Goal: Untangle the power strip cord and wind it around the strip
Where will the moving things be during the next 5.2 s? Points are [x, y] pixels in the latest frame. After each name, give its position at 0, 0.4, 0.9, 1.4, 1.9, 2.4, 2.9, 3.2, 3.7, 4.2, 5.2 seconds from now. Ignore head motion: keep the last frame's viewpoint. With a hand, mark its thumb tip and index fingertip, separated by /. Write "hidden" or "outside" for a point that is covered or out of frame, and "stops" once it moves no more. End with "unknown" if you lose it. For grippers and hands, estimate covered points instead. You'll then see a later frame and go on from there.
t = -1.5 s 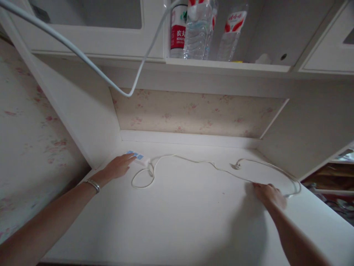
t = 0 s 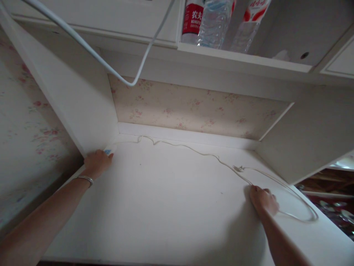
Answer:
white power strip with blue sockets and cord: [106, 154] [101, 160] [101, 160] [101, 160] [101, 160] [101, 160] [101, 160] [101, 160] [106, 163] [140, 167] [148, 195]
left hand: [113, 155]/[104, 157] [134, 166]/[130, 173] [154, 179]/[149, 185] [154, 181]/[148, 186] [155, 181]/[148, 186] [156, 180]/[149, 186] [155, 177]/[147, 185] [118, 164]/[114, 162] [112, 167]/[98, 162] [133, 172]/[133, 165] [143, 208]/[154, 195]
right hand: [254, 185]/[255, 189] [239, 182]/[236, 178] [166, 175]/[170, 189] [162, 178]/[169, 191] [161, 180]/[166, 193] [161, 180]/[165, 194] [161, 181]/[166, 194] [162, 180]/[168, 192] [161, 181]/[167, 193] [169, 175]/[173, 166] [173, 179]/[169, 167]

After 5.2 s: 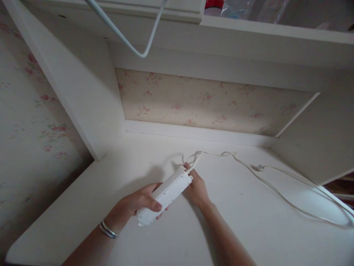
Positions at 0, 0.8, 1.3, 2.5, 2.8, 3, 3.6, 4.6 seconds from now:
white power strip with blue sockets and cord: [165, 196] [167, 194] [178, 200] [177, 212] [175, 202] [167, 190] [155, 177] [171, 199]
left hand: [160, 210]/[170, 195] [167, 207]/[176, 183] [174, 208]/[185, 189] [169, 216]/[187, 207] [168, 205]/[183, 193] [163, 194]/[173, 178] [154, 181]/[156, 162] [180, 220]/[181, 190]
right hand: [187, 179]/[182, 165] [196, 170]/[204, 158] [172, 187]/[173, 187] [195, 173]/[199, 190] [197, 167]/[193, 183] [186, 174]/[184, 188] [173, 196]/[176, 201] [186, 184]/[193, 186]

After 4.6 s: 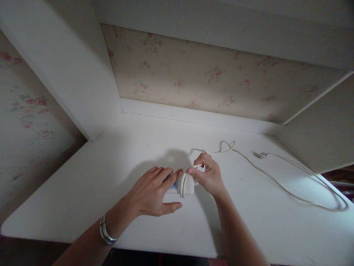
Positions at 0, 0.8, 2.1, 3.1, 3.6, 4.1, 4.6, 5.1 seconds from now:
white power strip with blue sockets and cord: [170, 184] [171, 187] [160, 164] [169, 181] [175, 196] [171, 180] [158, 161] [161, 163]
left hand: [179, 203]/[181, 174] [179, 203]/[182, 174] [168, 167]/[164, 150] [180, 193]/[179, 168] [186, 217]/[183, 184] [181, 199]/[178, 168] [167, 166]/[158, 150] [166, 168]/[164, 154]
right hand: [187, 168]/[195, 171] [194, 158]/[197, 169] [178, 172]/[177, 172] [187, 175]/[194, 169] [192, 164]/[195, 166] [195, 154]/[195, 163] [177, 169]/[176, 167] [180, 175]/[180, 173]

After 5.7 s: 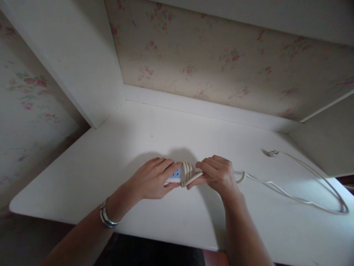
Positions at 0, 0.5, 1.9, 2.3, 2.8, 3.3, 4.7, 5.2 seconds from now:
white power strip with blue sockets and cord: [173, 174] [173, 180] [170, 168] [168, 156] [173, 167] [177, 186] [175, 172] [180, 187]
left hand: [177, 184]/[181, 166] [177, 192]/[181, 174] [165, 176]/[171, 161] [173, 165]/[164, 154] [166, 174]/[172, 155] [170, 191]/[179, 178] [167, 176]/[173, 164] [174, 193]/[180, 180]
right hand: [187, 180]/[198, 169] [190, 177]/[200, 171] [191, 167]/[191, 167] [189, 182]/[189, 180] [192, 169]/[192, 173] [185, 137]/[192, 140] [184, 139]/[189, 142] [175, 144]/[185, 149]

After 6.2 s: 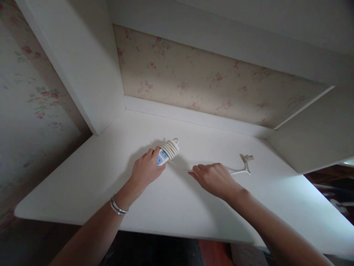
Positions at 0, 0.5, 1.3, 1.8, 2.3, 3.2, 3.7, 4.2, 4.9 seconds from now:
white power strip with blue sockets and cord: [164, 155] [181, 181] [164, 154] [176, 171] [178, 174] [171, 164] [183, 185] [179, 168] [176, 161]
left hand: [163, 163]/[161, 153] [174, 188]/[183, 173] [162, 160]/[160, 154] [171, 175]/[174, 167] [172, 180]/[174, 168] [169, 171]/[167, 163] [175, 191]/[180, 181] [179, 179]/[174, 163] [174, 170]/[171, 160]
right hand: [191, 174]/[198, 175] [178, 145]/[188, 152] [193, 171]/[201, 181] [177, 148]/[186, 154] [186, 146]/[190, 154] [180, 173]/[185, 174] [179, 157]/[187, 163] [182, 169]/[180, 173] [180, 174]/[176, 170]

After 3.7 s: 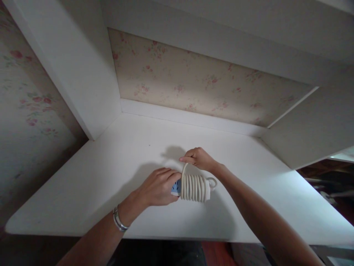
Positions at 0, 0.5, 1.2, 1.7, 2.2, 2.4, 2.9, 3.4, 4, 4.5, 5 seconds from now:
white power strip with blue sockets and cord: [184, 187] [179, 170] [176, 163] [185, 164] [186, 167] [185, 168] [182, 171] [181, 170] [175, 169] [172, 169] [171, 169]
left hand: [176, 193]/[181, 183] [179, 182]/[174, 165] [175, 173]/[171, 162] [184, 180]/[182, 163] [184, 178]/[184, 164] [184, 174]/[177, 160] [183, 165]/[184, 160] [182, 165]/[183, 160] [181, 166]/[179, 162] [180, 168]/[177, 164] [178, 165]/[177, 164]
right hand: [179, 159]/[187, 165] [182, 171]/[181, 175] [181, 177]/[176, 173] unknown

